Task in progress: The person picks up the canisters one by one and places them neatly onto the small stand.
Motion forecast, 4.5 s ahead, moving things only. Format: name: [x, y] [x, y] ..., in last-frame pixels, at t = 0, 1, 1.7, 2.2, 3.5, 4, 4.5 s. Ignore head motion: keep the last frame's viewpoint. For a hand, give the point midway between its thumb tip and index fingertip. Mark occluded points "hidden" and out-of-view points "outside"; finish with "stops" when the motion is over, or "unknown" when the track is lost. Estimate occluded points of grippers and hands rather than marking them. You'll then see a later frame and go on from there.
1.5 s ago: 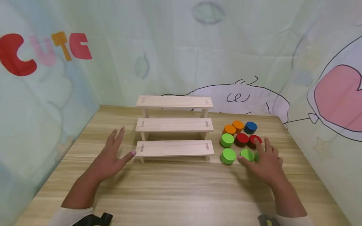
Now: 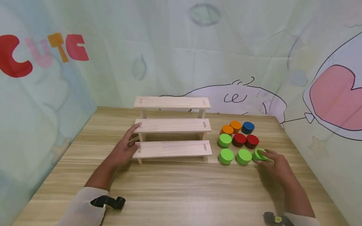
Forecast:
green round canister: [260, 156] [261, 157] [270, 146] [266, 136] [208, 91] [180, 84] [155, 91]
right hand: [250, 155] [252, 155] [260, 145] [255, 135] [199, 92] [172, 84] [147, 90]

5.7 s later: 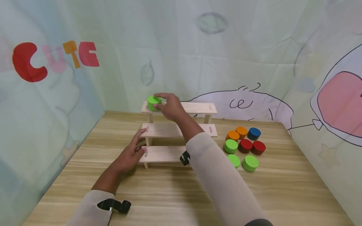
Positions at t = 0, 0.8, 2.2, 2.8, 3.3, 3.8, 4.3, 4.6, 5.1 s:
right hand: [147, 101] [162, 98] [224, 134] [237, 145] [241, 151] [243, 157] [242, 160] stops

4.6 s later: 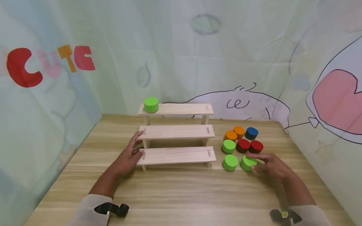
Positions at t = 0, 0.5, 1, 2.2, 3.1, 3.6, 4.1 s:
green round canister: [248, 163] [248, 163] [249, 162] [250, 151] [241, 135] [235, 121] [224, 104]
right hand: [240, 161] [240, 162] [240, 161] [242, 149] [233, 133] [227, 119] [216, 102]

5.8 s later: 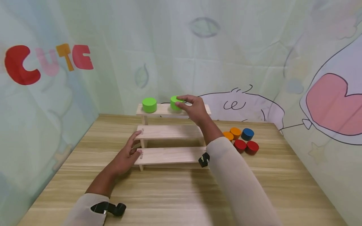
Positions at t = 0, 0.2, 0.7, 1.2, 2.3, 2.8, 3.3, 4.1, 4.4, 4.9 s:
right hand: [169, 101] [169, 102] [168, 103] [172, 102] [193, 102] [202, 112] [210, 126] [216, 147] [217, 151] [219, 157]

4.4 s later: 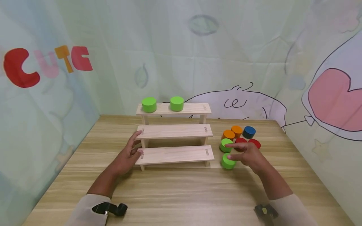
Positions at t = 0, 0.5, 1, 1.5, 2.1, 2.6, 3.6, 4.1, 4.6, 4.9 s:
green round canister: [228, 161] [228, 161] [228, 161] [228, 161] [228, 161] [228, 155] [229, 137] [223, 119] [213, 103] [206, 100]
right hand: [218, 150] [220, 156] [221, 159] [221, 160] [221, 160] [220, 154] [222, 136] [216, 118] [206, 101] [200, 98]

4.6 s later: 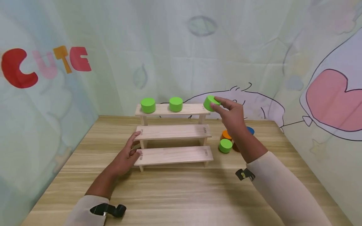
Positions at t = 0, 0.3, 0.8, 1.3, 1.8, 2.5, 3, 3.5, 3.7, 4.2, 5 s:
green round canister: [212, 104] [205, 100] [200, 101] [199, 104] stops
right hand: [205, 101] [199, 99] [194, 99] [192, 102] [192, 103] [198, 106] [207, 112] [213, 125] [214, 130] [216, 140] [216, 142]

